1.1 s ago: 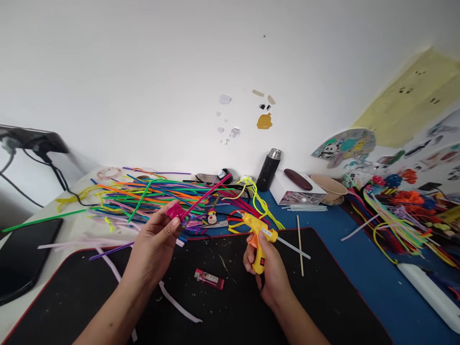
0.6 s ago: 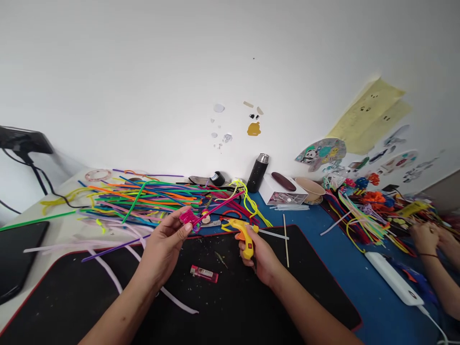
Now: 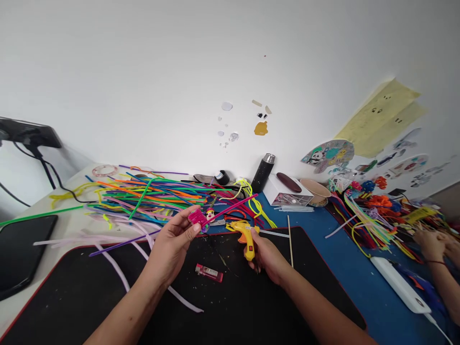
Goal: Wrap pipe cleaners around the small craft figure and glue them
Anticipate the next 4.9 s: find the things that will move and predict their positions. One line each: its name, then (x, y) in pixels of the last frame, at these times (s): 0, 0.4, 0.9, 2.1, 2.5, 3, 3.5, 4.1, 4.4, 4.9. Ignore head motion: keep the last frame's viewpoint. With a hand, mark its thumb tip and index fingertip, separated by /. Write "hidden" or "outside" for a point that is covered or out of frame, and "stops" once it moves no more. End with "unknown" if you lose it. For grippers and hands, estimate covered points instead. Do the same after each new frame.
magenta pipe-cleaner-wrapped craft figure: (198, 220) (199, 221) (203, 223) (213, 232) (215, 236) stops
left hand: (202, 222)/(197, 207) (204, 223)/(198, 208) (209, 226)/(204, 210) (216, 235)/(213, 219) (219, 238)/(217, 222) (220, 240)/(218, 225) (219, 242)/(217, 225) (218, 244)/(218, 225) (216, 243)/(218, 223) (216, 239)/(218, 223)
right hand: (249, 226)/(242, 244) (247, 237)/(251, 256) (246, 247)/(249, 266) (227, 223)/(227, 236) (227, 226)/(227, 239) (227, 228)/(225, 244) stops

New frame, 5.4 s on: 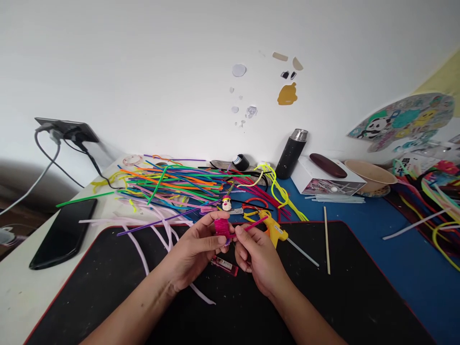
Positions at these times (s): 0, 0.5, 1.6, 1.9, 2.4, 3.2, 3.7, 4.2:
magenta pipe-cleaner-wrapped craft figure: (223, 231) (216, 223) (222, 231) (224, 232) (224, 232) (225, 232) (227, 233) (229, 231)
left hand: (228, 239)/(227, 217) (222, 230)/(223, 211) (232, 238)/(234, 217) (231, 242)/(234, 216) (236, 250)/(236, 217) (238, 248)/(234, 222) (238, 250)/(237, 222) (235, 245)/(236, 214)
right hand: (237, 224)/(236, 239) (236, 226)/(233, 246) (231, 239)/(229, 239) (232, 238)/(232, 244) (231, 238)/(232, 245) (230, 239)/(226, 241) (233, 237)/(229, 246) (234, 235)/(232, 240)

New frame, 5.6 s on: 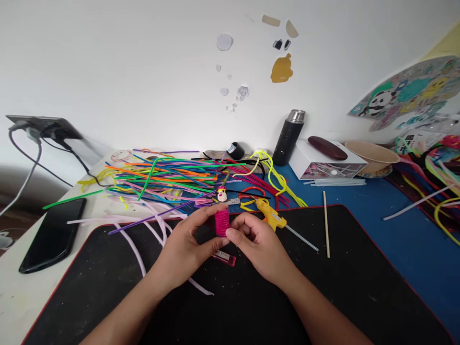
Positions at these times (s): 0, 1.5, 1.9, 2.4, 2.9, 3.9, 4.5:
left hand: (227, 236)/(226, 208) (232, 239)/(233, 210) (230, 243)/(235, 209) (226, 238)/(236, 209) (223, 236)/(231, 213) (226, 239)/(224, 209) (230, 243)/(225, 211)
right hand: (224, 229)/(229, 234) (231, 224)/(228, 240) (227, 225)/(229, 238) (223, 229)/(228, 237) (222, 233)/(224, 239) (227, 229)/(234, 243) (228, 230)/(229, 246)

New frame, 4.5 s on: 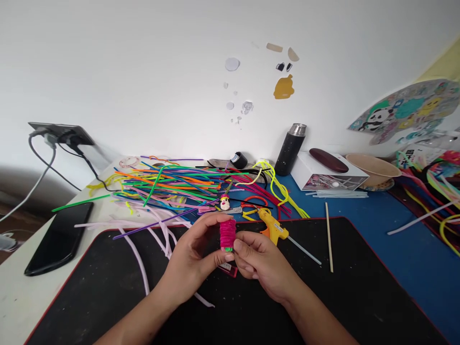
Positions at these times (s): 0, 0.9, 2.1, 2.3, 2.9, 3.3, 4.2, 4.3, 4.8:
left hand: (234, 252)/(229, 220) (227, 246)/(237, 224) (226, 244)/(234, 223) (225, 244)/(236, 225) (228, 245)/(233, 223) (231, 247)/(232, 222) (233, 254)/(232, 217) (235, 259)/(230, 213) (228, 243)/(230, 218)

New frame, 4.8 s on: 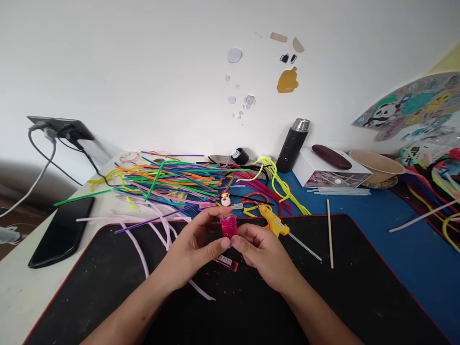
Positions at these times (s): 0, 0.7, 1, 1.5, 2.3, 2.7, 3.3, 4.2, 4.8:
magenta pipe-cleaner-wrapped craft figure: (229, 226) (233, 222) (232, 224) (232, 226) (239, 222) (236, 224) (233, 226) (226, 229) (230, 233)
left hand: (229, 238)/(231, 213) (229, 229)/(223, 232) (228, 227)/(223, 234) (223, 222)/(217, 231) (228, 234)/(229, 242) (223, 225)/(214, 243) (235, 250)/(235, 207) (231, 242)/(232, 214) (236, 253)/(235, 218)
right hand: (228, 235)/(230, 244) (231, 233)/(234, 236) (229, 235)/(233, 237) (231, 234)/(232, 239) (241, 225)/(242, 238) (238, 226)/(240, 239) (233, 230)/(238, 242) (229, 235)/(228, 245) (232, 238)/(226, 248)

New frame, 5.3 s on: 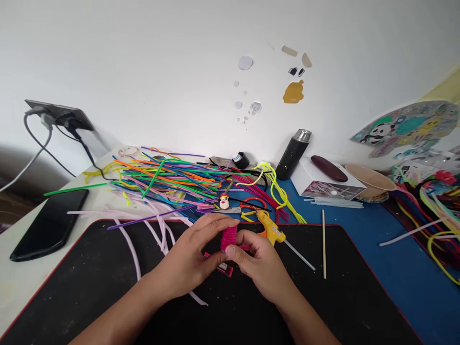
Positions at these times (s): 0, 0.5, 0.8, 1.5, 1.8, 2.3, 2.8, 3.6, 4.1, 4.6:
magenta pipe-cleaner-wrapped craft figure: (229, 239) (227, 235) (227, 237) (229, 233) (226, 231) (221, 225) (226, 233) stops
left hand: (227, 248)/(240, 224) (227, 246)/(237, 224) (233, 250)/(235, 223) (229, 249)/(235, 221) (230, 244)/(233, 221) (225, 234)/(224, 211) (231, 240)/(230, 219) (232, 239)/(229, 216) (233, 244)/(229, 219) (232, 243)/(227, 219)
right hand: (224, 244)/(229, 254) (232, 239)/(226, 249) (231, 240)/(227, 254) (227, 245)/(224, 250) (230, 240)/(225, 249) (238, 230)/(231, 246) (236, 231)/(238, 247) (238, 230)/(238, 247) (237, 229)/(239, 249) (234, 231)/(239, 249)

